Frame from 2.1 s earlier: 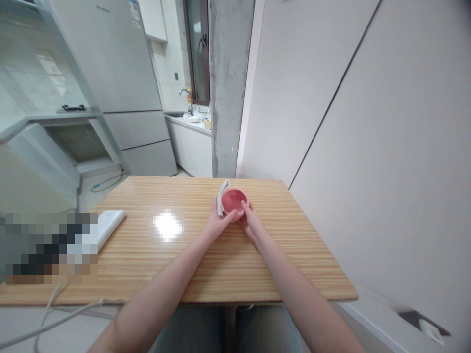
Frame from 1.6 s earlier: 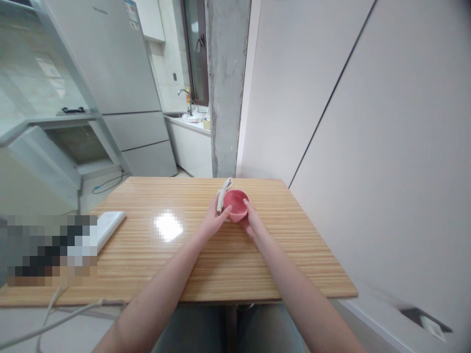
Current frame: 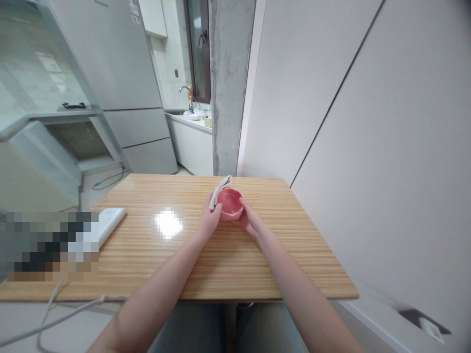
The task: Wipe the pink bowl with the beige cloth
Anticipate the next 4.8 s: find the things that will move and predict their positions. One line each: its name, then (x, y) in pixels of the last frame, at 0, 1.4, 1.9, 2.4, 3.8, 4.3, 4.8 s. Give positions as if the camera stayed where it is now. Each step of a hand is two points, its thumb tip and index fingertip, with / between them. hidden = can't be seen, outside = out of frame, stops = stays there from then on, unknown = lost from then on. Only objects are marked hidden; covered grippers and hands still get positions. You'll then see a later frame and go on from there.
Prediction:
pink bowl: (230, 204) (243, 203) (244, 207) (239, 209) hidden (287, 201) (287, 201)
beige cloth: (217, 192) (228, 212) (224, 209) (222, 211) (230, 210) (229, 209) (231, 205)
left hand: (222, 203)/(220, 190) (239, 206)/(236, 194) (239, 207)/(237, 194) (235, 206)/(234, 195) (220, 194)/(234, 201) (218, 194)/(232, 197) unknown
right hand: (238, 199)/(232, 199) (251, 199)/(250, 196) (251, 199)/(250, 196) (247, 198)/(248, 192) unknown

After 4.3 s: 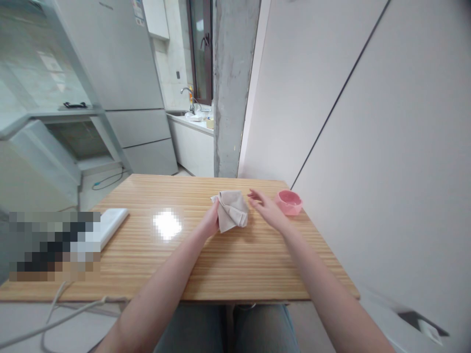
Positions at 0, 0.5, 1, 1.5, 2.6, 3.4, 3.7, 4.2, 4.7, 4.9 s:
right hand: (252, 201)/(252, 191) (260, 200)/(261, 200) (259, 211)/(259, 210) (262, 214)/(262, 213) (264, 212)/(264, 215) (263, 216)/(264, 207) (262, 216)/(261, 210) (248, 217)/(247, 213) (244, 219)/(239, 216) (243, 212)/(237, 204)

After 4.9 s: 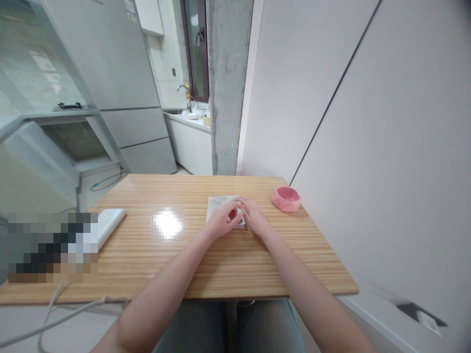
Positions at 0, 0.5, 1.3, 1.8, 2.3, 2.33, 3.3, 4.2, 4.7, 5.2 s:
pink bowl: (286, 199) (286, 199) (286, 199) (286, 199) (287, 197) (285, 194) (156, 191) (154, 199) stops
beige cloth: (222, 208) (280, 230) (308, 238) (308, 238) (308, 238) (308, 238) (308, 238) (307, 236) (196, 241) (128, 243)
left hand: (241, 215)/(243, 211) (232, 213)/(228, 221) (227, 222)/(231, 219) (231, 219)/(233, 219) (233, 218)/(232, 220) (233, 218)/(233, 219) (168, 200)/(162, 199) (189, 209)/(191, 204) (188, 235)/(179, 214) (164, 227)/(161, 212)
right hand: (241, 209)/(235, 201) (282, 236)/(287, 227) (228, 217)/(218, 210) (239, 208)/(233, 198) (277, 199)/(278, 197) (275, 198)/(276, 196) (237, 203)/(234, 200) (289, 235)/(286, 229) (222, 225)/(220, 221) (236, 215)/(233, 213)

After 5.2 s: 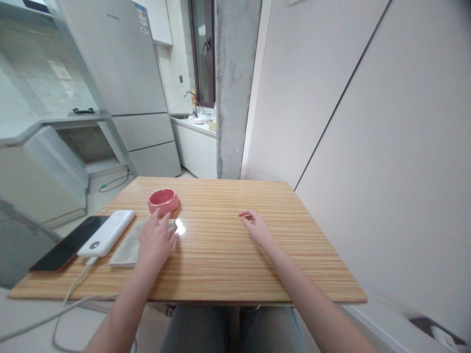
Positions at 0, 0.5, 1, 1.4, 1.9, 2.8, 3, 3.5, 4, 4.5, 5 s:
pink bowl: (163, 201) (163, 201) (163, 201) (163, 199) (224, 202) (236, 216) (236, 216) (236, 216) (242, 219) (246, 210) (244, 203)
beige cloth: (140, 242) (146, 241) (146, 241) (146, 241) (146, 241) (146, 241) (150, 241) (182, 223) (236, 203) stops
left hand: (172, 228)/(169, 213) (241, 223)/(246, 218) (231, 208)/(234, 205) (180, 200)/(171, 201) (230, 212)/(227, 213) (158, 219)/(163, 211) (142, 229)/(136, 224) (176, 212)/(173, 214) (243, 214)/(242, 214) (246, 224)/(245, 222) (245, 216)/(244, 218)
right hand: (242, 218)/(238, 216) (240, 218)/(232, 213) (242, 214)/(238, 199) (244, 205)/(247, 193) (248, 200)/(244, 197) (245, 208)/(239, 202) (244, 208)/(239, 202) (243, 211)/(240, 214) (246, 207)/(242, 214) (249, 203)/(248, 199) (246, 203)/(248, 195)

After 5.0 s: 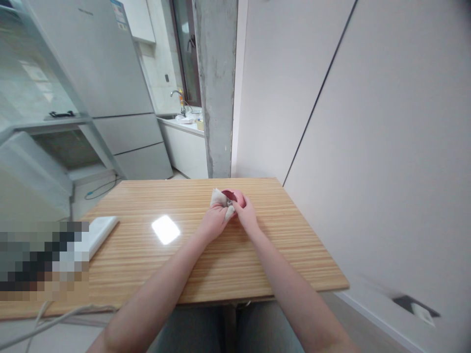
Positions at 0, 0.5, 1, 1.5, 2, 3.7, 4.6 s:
pink bowl: (232, 202) (237, 207) (231, 201) (234, 199) (237, 211) hidden (230, 202)

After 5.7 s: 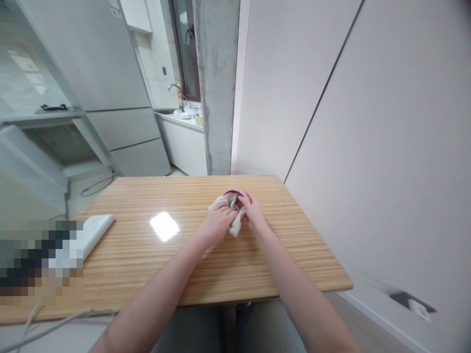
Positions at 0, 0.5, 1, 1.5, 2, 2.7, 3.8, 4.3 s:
beige cloth: (229, 211) (229, 211) (222, 204) (223, 202) (228, 207) (229, 212) (222, 198) (227, 197)
left hand: (232, 221)/(239, 220) (232, 222)/(237, 224) (228, 219)/(237, 213) (230, 220)/(240, 213) (229, 218)/(236, 210) (227, 220)/(235, 219) (215, 208)/(223, 199) (229, 212)/(235, 206)

